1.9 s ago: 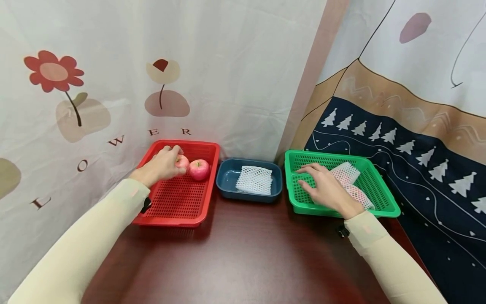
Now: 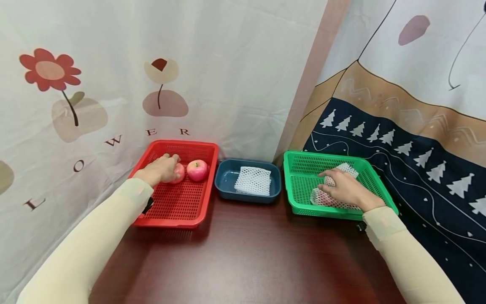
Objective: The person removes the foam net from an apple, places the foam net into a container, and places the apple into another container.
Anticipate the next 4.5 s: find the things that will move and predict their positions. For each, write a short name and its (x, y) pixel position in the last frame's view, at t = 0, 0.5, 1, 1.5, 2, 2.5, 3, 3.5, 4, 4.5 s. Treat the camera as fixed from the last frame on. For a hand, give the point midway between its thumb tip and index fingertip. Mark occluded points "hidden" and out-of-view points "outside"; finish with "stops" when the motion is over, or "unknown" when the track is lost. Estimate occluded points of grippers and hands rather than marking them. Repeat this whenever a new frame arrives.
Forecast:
left hand: (171, 168) (174, 166) (182, 165) (188, 163) (199, 166) (215, 171) (230, 177) (246, 185) (258, 192) (271, 201)
right hand: (312, 183) (311, 187) (311, 192) (311, 196) (312, 197) (314, 197) (314, 197) (315, 199) stops

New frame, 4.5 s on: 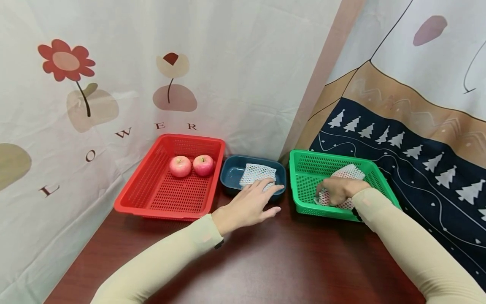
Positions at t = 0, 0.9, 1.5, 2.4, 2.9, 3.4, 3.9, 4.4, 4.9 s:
pink-red apple: (328, 196) (328, 196) (326, 194) (320, 188) (317, 184) (314, 181) (309, 181) (306, 180) (299, 183)
white foam net sleeve: (327, 197) (326, 196) (324, 195) (318, 189) (315, 185) (312, 181) (307, 181) (304, 180) (297, 183)
left hand: (276, 198) (292, 207) stops
right hand: (318, 202) (316, 204) (314, 199) (308, 191) (306, 185) (304, 182) (298, 181) (295, 180) (289, 182)

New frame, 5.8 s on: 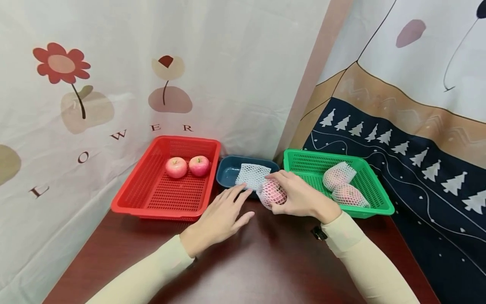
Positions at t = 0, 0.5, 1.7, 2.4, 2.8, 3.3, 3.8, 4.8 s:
pink-red apple: (273, 194) (262, 205) (254, 214) (254, 215) (255, 215) (255, 213) (254, 213) (248, 215)
white foam net sleeve: (271, 194) (260, 205) (253, 214) stops
left hand: (246, 203) (243, 203) (238, 213) (233, 214) (232, 216) (233, 213) (238, 211) (242, 215)
right hand: (262, 192) (252, 205) (244, 215) (246, 216) (247, 215) (247, 213) (244, 213) (242, 209)

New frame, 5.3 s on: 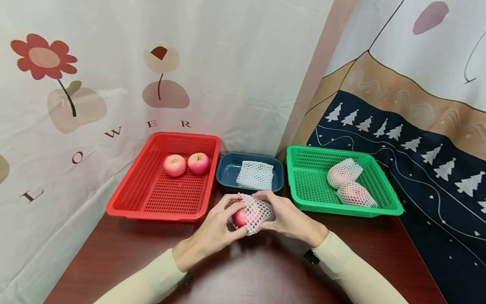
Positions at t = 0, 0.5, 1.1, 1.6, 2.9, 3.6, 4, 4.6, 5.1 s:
pink-red apple: (246, 215) (241, 213) (239, 211) (236, 210) (234, 210) (232, 211) (230, 210) (228, 208) (220, 199)
white foam net sleeve: (257, 214) (252, 212) (256, 213) (261, 215) (263, 190) (257, 160) (255, 156) (251, 169) (252, 171)
left hand: (241, 217) (239, 213) (237, 211) (236, 211) (234, 213) (232, 213) (231, 211) (229, 209) (221, 201)
right hand: (247, 213) (256, 214) (253, 212) (259, 209) (261, 182) (256, 156) (254, 151) (248, 175) (244, 179)

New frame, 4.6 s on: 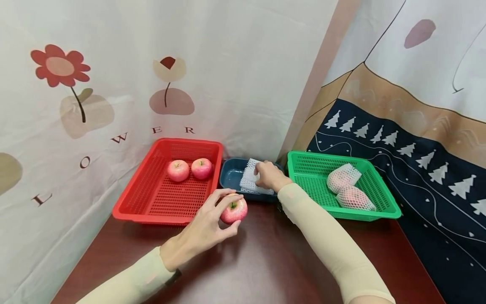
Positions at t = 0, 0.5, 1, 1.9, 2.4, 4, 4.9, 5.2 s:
pink-red apple: (233, 209) (226, 201) (218, 196) (202, 185) (195, 180) (201, 183) stops
left hand: (234, 211) (226, 203) (217, 196) (201, 184) (193, 179) (201, 183) unknown
right hand: (250, 179) (246, 183) (248, 180) (255, 184) (267, 185) (289, 179) (298, 181) (299, 181)

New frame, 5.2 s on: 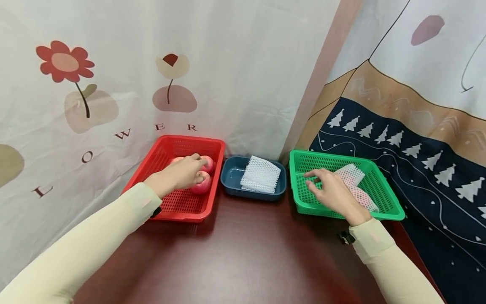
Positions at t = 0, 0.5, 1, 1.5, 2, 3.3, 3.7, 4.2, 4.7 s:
left hand: (200, 173) (204, 180) (224, 189) (241, 195) (259, 199) (295, 195) (300, 191) (298, 187) unknown
right hand: (299, 180) (302, 180) (319, 174) (328, 172) (324, 173) (328, 174) (329, 176) (329, 177) (328, 180)

